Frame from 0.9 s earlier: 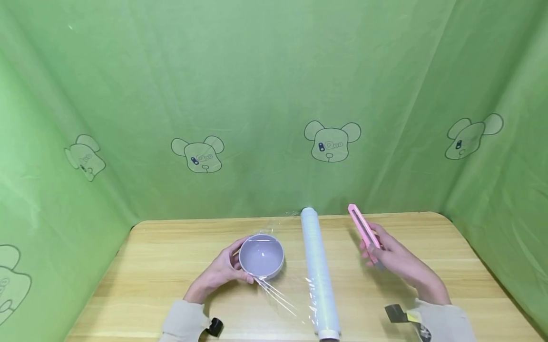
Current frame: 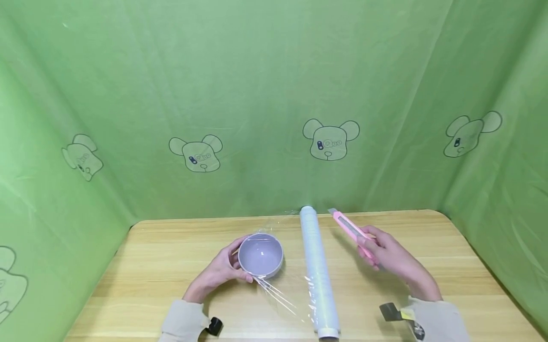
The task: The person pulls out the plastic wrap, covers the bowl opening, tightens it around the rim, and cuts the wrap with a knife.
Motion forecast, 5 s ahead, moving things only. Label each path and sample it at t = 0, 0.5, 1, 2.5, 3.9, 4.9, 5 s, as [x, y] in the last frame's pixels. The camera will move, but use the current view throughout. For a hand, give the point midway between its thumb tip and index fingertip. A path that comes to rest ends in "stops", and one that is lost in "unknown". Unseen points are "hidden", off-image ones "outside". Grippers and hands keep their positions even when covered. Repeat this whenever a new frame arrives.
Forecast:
pink utility knife: [355, 236] [358, 234] [352, 240] [311, 228] stops
right hand: [367, 237] [373, 236] [358, 232] [320, 215] [315, 213] [318, 217] [319, 217]

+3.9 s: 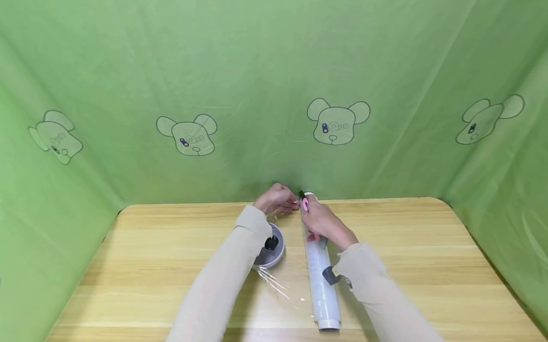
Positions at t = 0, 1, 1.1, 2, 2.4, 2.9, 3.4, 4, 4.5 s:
pink utility knife: [310, 215] [313, 215] [314, 215] [319, 219] [323, 222] [322, 218] [327, 218] stops
right hand: [316, 202] [319, 206] [320, 207] [323, 209] [326, 212] [326, 207] stops

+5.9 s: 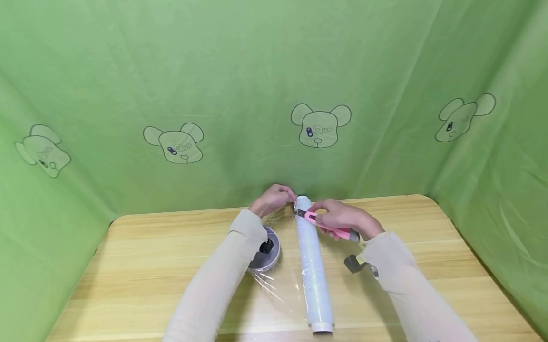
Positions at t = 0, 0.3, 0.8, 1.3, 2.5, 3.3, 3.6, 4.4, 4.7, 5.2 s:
pink utility knife: [328, 225] [328, 227] [326, 228] [323, 227] [333, 244] [343, 253] [344, 253] [329, 244] [329, 244] [327, 247]
right hand: [325, 216] [324, 217] [324, 218] [322, 217] [328, 233] [336, 243] [336, 242] [325, 235] [325, 234] [322, 240]

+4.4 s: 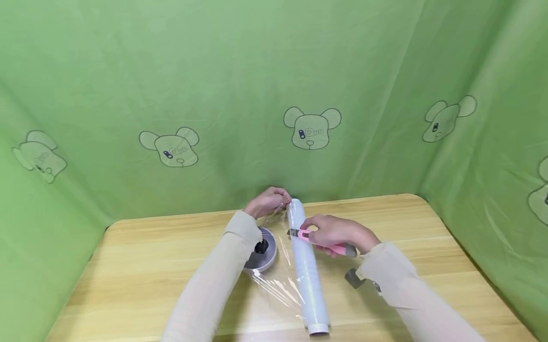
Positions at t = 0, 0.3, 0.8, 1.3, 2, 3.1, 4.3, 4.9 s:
pink utility knife: [323, 242] [323, 242] [320, 246] [328, 255] [335, 268] [327, 270] [339, 291] [329, 289]
right hand: [318, 234] [318, 233] [315, 239] [322, 246] [326, 255] [319, 258] [327, 274] [318, 273]

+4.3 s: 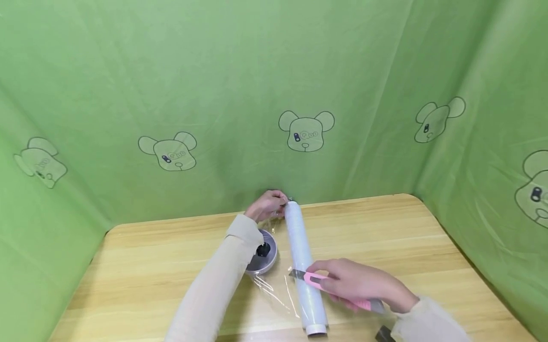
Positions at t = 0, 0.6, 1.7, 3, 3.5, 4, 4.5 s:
pink utility knife: [336, 290] [326, 288] [338, 317] [343, 323] [359, 281] [366, 268] [367, 257]
left hand: [301, 201] [301, 202] [299, 202] [298, 201] [282, 206] [266, 226] [262, 229]
right hand: [324, 273] [314, 272] [331, 315] [344, 319] [363, 274] [368, 255] [375, 248]

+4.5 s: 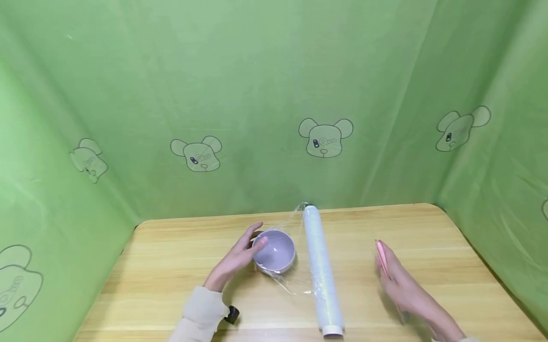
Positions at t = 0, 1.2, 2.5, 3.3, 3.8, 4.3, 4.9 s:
pink utility knife: [384, 263] [366, 259] [362, 257] [364, 262] stops
roll of plastic wrap: [322, 271] [322, 271] [322, 271] [322, 271] [320, 271] [337, 270] [365, 270]
left hand: [279, 230] [274, 239] [272, 240] [274, 251] [273, 250] stops
right hand: [391, 254] [380, 245] [379, 247] [322, 258] [317, 255] [324, 258] [308, 278]

